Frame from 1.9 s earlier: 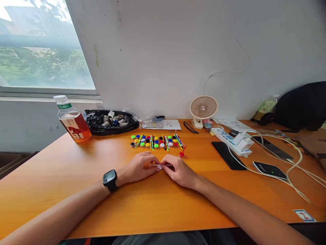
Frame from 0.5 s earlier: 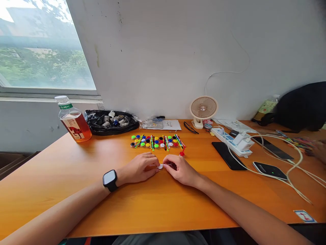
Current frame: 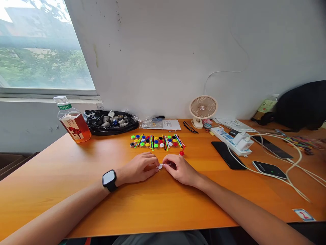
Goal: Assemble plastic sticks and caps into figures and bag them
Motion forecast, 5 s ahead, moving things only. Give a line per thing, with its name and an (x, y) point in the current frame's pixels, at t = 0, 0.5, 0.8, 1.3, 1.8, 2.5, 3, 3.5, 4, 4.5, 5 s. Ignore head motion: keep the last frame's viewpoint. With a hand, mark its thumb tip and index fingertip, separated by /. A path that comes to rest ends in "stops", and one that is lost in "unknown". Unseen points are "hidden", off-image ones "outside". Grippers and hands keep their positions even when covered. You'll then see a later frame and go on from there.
red arrow spinner with cap: (181, 154) (181, 154) (181, 154) (181, 154) (181, 154) (181, 154) (181, 154) (174, 156) (172, 156) stops
left hand: (158, 169)/(159, 168) (157, 170)/(160, 168) (157, 170)/(160, 169) (158, 169)/(160, 169) (158, 170)/(159, 169) (154, 158)/(155, 156) (152, 155)/(154, 154) (154, 158)/(156, 157) stops
right hand: (164, 165)/(164, 167) (164, 166)/(164, 168) (164, 166)/(164, 168) (164, 165)/(164, 168) (164, 166)/(164, 169) (166, 156)/(167, 159) (185, 150)/(180, 150) (176, 156)/(175, 157) (173, 154)/(169, 154) stops

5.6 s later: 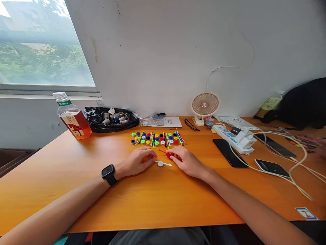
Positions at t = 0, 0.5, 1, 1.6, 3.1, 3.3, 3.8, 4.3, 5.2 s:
white arrow spinner with cap: (160, 163) (160, 163) (160, 163) (136, 159) (124, 167) stops
red arrow spinner with cap: (168, 155) (158, 157) (147, 157) (135, 156) (128, 159) stops
blue plastic arrow stick: hidden hidden hidden hidden hidden hidden hidden (130, 131) (144, 127)
left hand: (156, 159)/(156, 159) (161, 170)/(164, 153) (160, 167)/(163, 164) (134, 162)/(136, 161) (134, 137)/(133, 138) (130, 135)/(130, 137) (126, 132)/(126, 134) (127, 131)/(127, 132) (140, 133)/(138, 134)
right hand: (171, 156)/(165, 154) (170, 160)/(160, 155) (172, 156)/(164, 154) (170, 161)/(165, 159) (169, 162)/(166, 163) stops

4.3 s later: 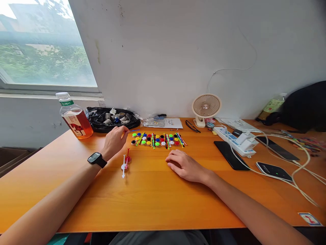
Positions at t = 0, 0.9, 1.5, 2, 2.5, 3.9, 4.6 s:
red arrow spinner with cap: (127, 160) (127, 160) (127, 160) (127, 160) (127, 160) (140, 158) (137, 161)
blue plastic cap: (139, 135) hidden hidden (166, 166) (164, 165) (163, 164) (163, 163)
blue plastic arrow stick: (130, 131) (145, 128) (156, 125) (172, 151) (171, 149) (161, 162) (163, 162)
left hand: (127, 132)/(128, 133) (140, 134)/(139, 135) (154, 135)/(152, 136) (165, 168)/(166, 168) (162, 172)/(165, 165) (137, 162)/(146, 161) (165, 166)/(165, 164)
right hand: (170, 163)/(167, 165) (170, 164)/(167, 164) (171, 161)/(166, 152) (176, 150)/(173, 148) (176, 147)/(172, 147) (166, 163)/(160, 163) (167, 164)/(163, 163)

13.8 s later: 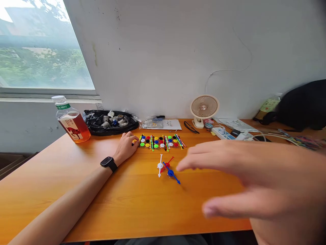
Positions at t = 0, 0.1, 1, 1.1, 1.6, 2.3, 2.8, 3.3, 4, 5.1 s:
white arrow spinner with cap: (160, 165) (160, 165) (182, 160) (182, 158) (182, 158) (182, 158) (182, 158) (182, 158) (182, 158) hidden
red arrow spinner with cap: (167, 165) (167, 165) (187, 161) (189, 160) (189, 160) (189, 160) (189, 160) (189, 160) (189, 160) hidden
blue plastic cap: (171, 174) (171, 174) (189, 165) (188, 165) hidden hidden hidden hidden hidden hidden
blue plastic arrow stick: (172, 174) (172, 174) (192, 169) (196, 176) (196, 176) hidden hidden hidden hidden hidden
green plastic arrow stick: hidden hidden (171, 172) (170, 172) (160, 176) (160, 160) (161, 159) (161, 162) stops
left hand: (138, 141)/(139, 141) (138, 140)/(138, 140) (166, 174)/(169, 175) (165, 174)/(170, 171) (156, 161)/(163, 159) (162, 162)/(161, 164) (157, 160)/(159, 160) (157, 163)/(160, 164) (159, 163)/(160, 167) (156, 150)/(161, 152)

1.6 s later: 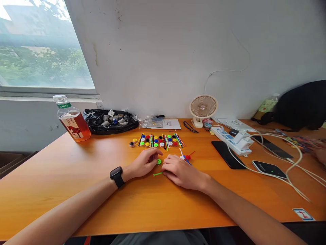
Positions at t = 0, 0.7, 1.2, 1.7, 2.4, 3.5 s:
green plastic arrow stick: (159, 174) (160, 158) (161, 157) (161, 160) stops
left hand: (156, 159)/(163, 157) (162, 160)/(161, 162) (157, 158)/(159, 159) (157, 161)/(160, 162) (159, 161)/(160, 165) (156, 149)/(161, 151)
right hand: (164, 172)/(165, 176) (166, 159)/(160, 161) (167, 157)/(165, 160) (168, 161)/(166, 165) (169, 163)/(166, 167) (170, 148)/(170, 156)

